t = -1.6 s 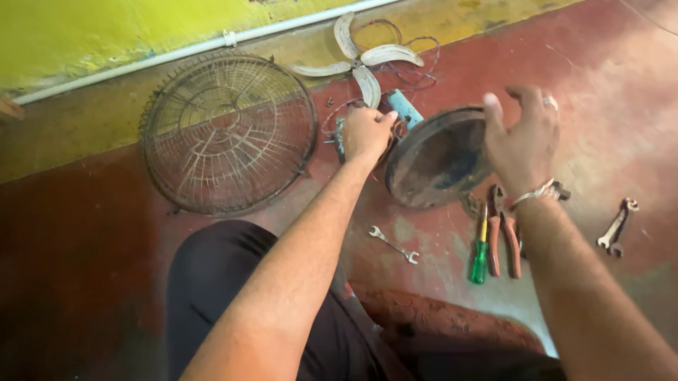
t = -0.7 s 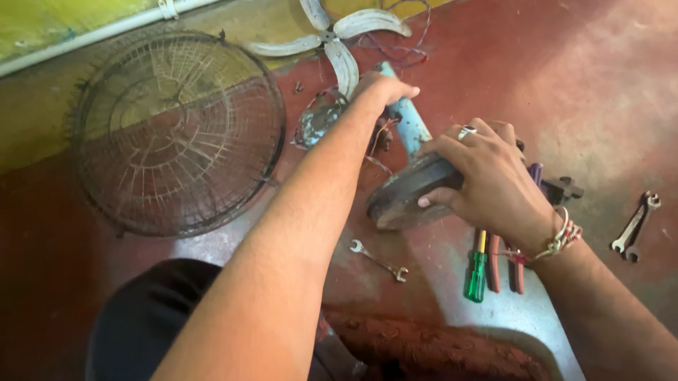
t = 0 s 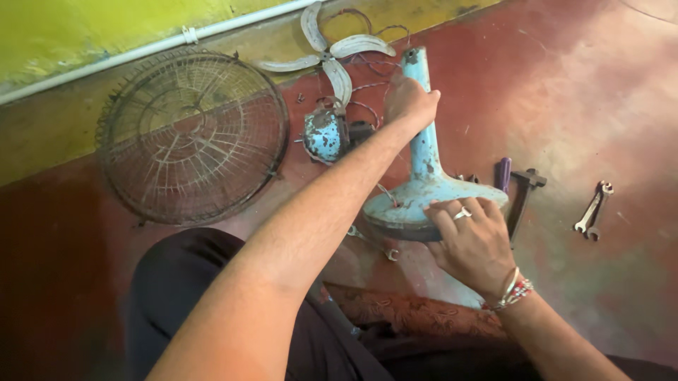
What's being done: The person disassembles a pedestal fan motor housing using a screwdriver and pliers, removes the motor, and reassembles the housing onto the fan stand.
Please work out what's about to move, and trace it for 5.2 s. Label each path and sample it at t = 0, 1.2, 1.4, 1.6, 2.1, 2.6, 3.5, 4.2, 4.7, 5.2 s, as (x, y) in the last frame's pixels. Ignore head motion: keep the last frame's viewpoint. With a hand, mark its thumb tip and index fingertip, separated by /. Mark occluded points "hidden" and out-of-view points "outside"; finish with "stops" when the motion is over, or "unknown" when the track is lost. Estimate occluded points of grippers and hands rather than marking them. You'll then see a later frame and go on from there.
light blue fan stand: (429, 185) (435, 173) (436, 172) (437, 171) (440, 180) (435, 165) (429, 177) (410, 190) (407, 181) (404, 182)
purple-handled screwdriver: (504, 177) (504, 177) (504, 177) (504, 177) (504, 177) (504, 177) (502, 173) (503, 191) stops
left hand: (436, 93)/(400, 83) (467, 132)/(435, 100) (465, 135)/(432, 102) (467, 137)/(434, 103) (463, 130)/(424, 97) (442, 98)/(405, 73) (451, 137)/(420, 107) (406, 176)/(397, 141) (378, 183)/(372, 161) (381, 178)/(375, 158)
right hand: (429, 242)/(432, 212) (403, 250)/(422, 202) (404, 250)/(421, 202) (408, 250)/(421, 202) (450, 209)/(456, 202) (418, 237)/(431, 233) (471, 208)/(501, 177) (428, 196)/(446, 171) (402, 158)/(425, 141) (422, 164)/(441, 148)

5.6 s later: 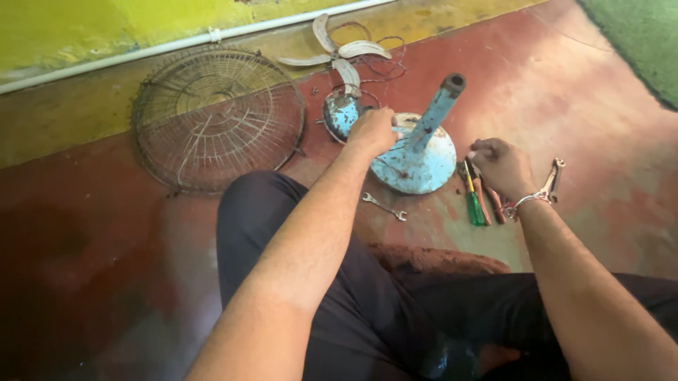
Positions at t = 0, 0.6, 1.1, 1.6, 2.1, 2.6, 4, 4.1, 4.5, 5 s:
light blue fan stand: (417, 148) (417, 148) (421, 136) stops
chipped blue fan motor housing: (342, 113) (347, 111) (345, 111) (338, 117) (342, 124) (341, 126) (346, 113) (347, 111) (343, 111) (368, 64)
left hand: (401, 136)/(394, 124) (349, 113)/(342, 112) (346, 97)/(319, 79) (345, 88)/(340, 71) (346, 85)/(347, 83) (349, 89)/(349, 88) (350, 129)/(330, 98) (352, 129)/(327, 96) (355, 121)/(324, 89) (391, 76)/(351, 37)
right hand: (472, 154)/(476, 146) (439, 126)/(453, 100) (436, 114)/(441, 96) (430, 125)/(438, 106) (430, 125)/(436, 108) (424, 130)/(436, 113) (352, 133)/(365, 114) (354, 131)/(363, 113) (364, 120)/(363, 103) (404, 42)/(398, 38)

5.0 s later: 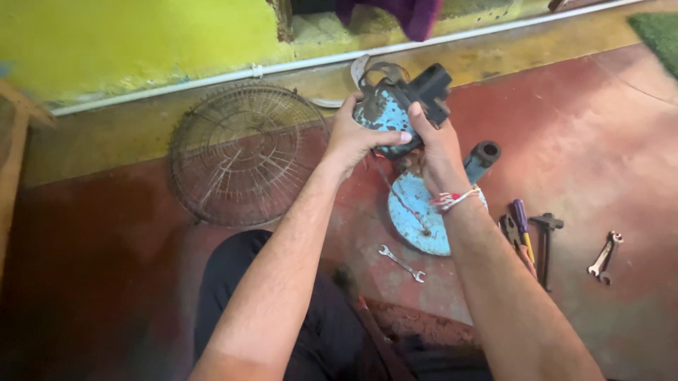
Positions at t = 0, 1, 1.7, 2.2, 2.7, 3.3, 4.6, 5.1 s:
chipped blue fan motor housing: (389, 119) (482, 121) (539, 148) (511, 193) (482, 214) (477, 220) (473, 219) (474, 214)
small dark metal pivot joint: (415, 164) (415, 164) (415, 164) (415, 164) (415, 164) (415, 164) (418, 138) (465, 127)
red and blue twisted power cord: (388, 185) (377, 162) (338, 181) (325, 172) (330, 172) stops
left hand: (404, 137)/(370, 96) (390, 125)/(390, 123) (351, 175)/(332, 165) (408, 181)/(387, 173) (470, 214)/(456, 200) (397, 169)/(392, 168) (416, 136)/(415, 135) (468, 137)/(463, 115)
right hand: (418, 107)/(416, 100) (527, 118)/(510, 100) (587, 161)/(563, 132) (549, 196)/(528, 174) (509, 207)/(495, 197) (505, 209)/(491, 204) (499, 204)/(481, 203) (501, 199)/(479, 200)

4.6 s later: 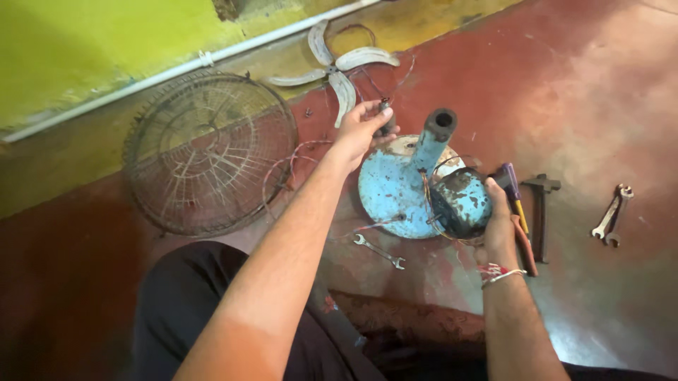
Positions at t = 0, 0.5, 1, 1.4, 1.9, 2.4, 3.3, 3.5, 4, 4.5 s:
chipped blue fan motor housing: (463, 202) (464, 197) (465, 198) (463, 190) (461, 187) (461, 188) (481, 195) (479, 189) (476, 197) (479, 205)
small dark metal pivot joint: (385, 116) (418, 99) (439, 102) (418, 102) (438, 93) (439, 97) (429, 96) stops
left hand: (386, 112)/(387, 109) (436, 112)/(427, 83) (457, 123)/(448, 95) (437, 124)/(431, 91) (450, 111)/(462, 80) (454, 120)/(459, 92) (481, 197)/(481, 166) (476, 206)/(463, 163) (465, 203)/(485, 161) (481, 196)/(506, 181)
right hand: (491, 182)/(473, 182) (494, 177)/(470, 179) (494, 170)/(468, 178) (464, 178)/(489, 192) (459, 179)/(499, 195) (459, 181)/(495, 195) (477, 184)/(482, 182) (478, 185)/(481, 184) (489, 185)/(474, 184) (502, 191)/(464, 190)

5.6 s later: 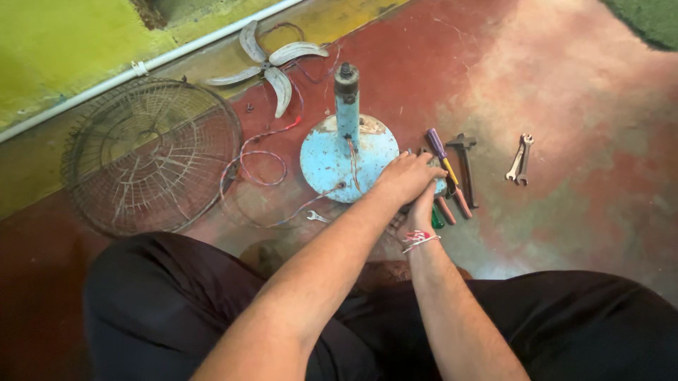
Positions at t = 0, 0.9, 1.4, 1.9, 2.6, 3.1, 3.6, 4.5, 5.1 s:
light blue fan stand: (349, 148) (349, 148) (346, 149) (342, 150) (339, 151) stops
chipped blue fan motor housing: (432, 182) (402, 181) (402, 181) (402, 181) (402, 181) (402, 181) (402, 181) (402, 181) (424, 172)
small dark metal pivot joint: (346, 75) (346, 75) (355, 65) (352, 70) (345, 73) (343, 70) (338, 72) (330, 73) (330, 73)
left hand: (428, 178)/(444, 177) (334, 102)/(328, 100) (347, 108)/(328, 66) (346, 105)/(330, 70) (337, 90)/(332, 61) (337, 92)/(332, 62) (336, 94)/(333, 58) (325, 98)/(318, 108) (424, 165)/(387, 159)
right hand: (435, 175)/(396, 181) (386, 119)/(398, 111) (341, 80)/(333, 52) (346, 84)/(337, 57) (350, 87)/(346, 58) (359, 91)/(350, 61) (367, 102)/(358, 64) (413, 111)/(417, 88) (447, 155)/(457, 186)

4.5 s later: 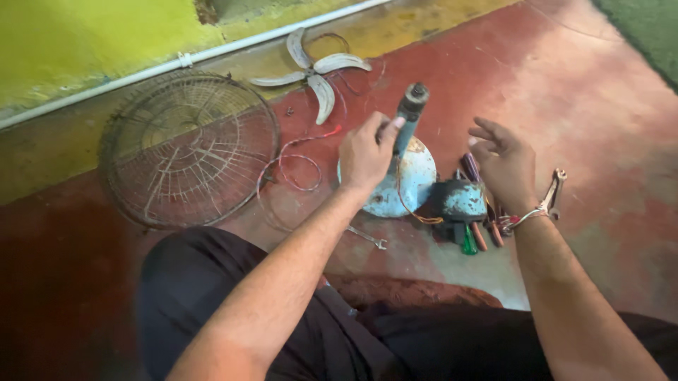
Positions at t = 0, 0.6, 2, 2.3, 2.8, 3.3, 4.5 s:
chipped blue fan motor housing: (458, 201) (461, 199) (487, 165) (513, 129) (505, 89) (478, 46) (434, 65)
left hand: (401, 120)/(389, 128) (463, 192)/(424, 181) (491, 154)/(461, 154) (497, 120)/(487, 122) (480, 92)/(447, 79) (458, 103)/(409, 57) (434, 118)/(384, 42)
right hand: (474, 142)/(478, 121) (482, 185)/(485, 216) (515, 166)/(535, 171) (594, 153)/(573, 134) (536, 126)/(512, 98) (527, 52)/(500, 15) (469, 38)/(440, 40)

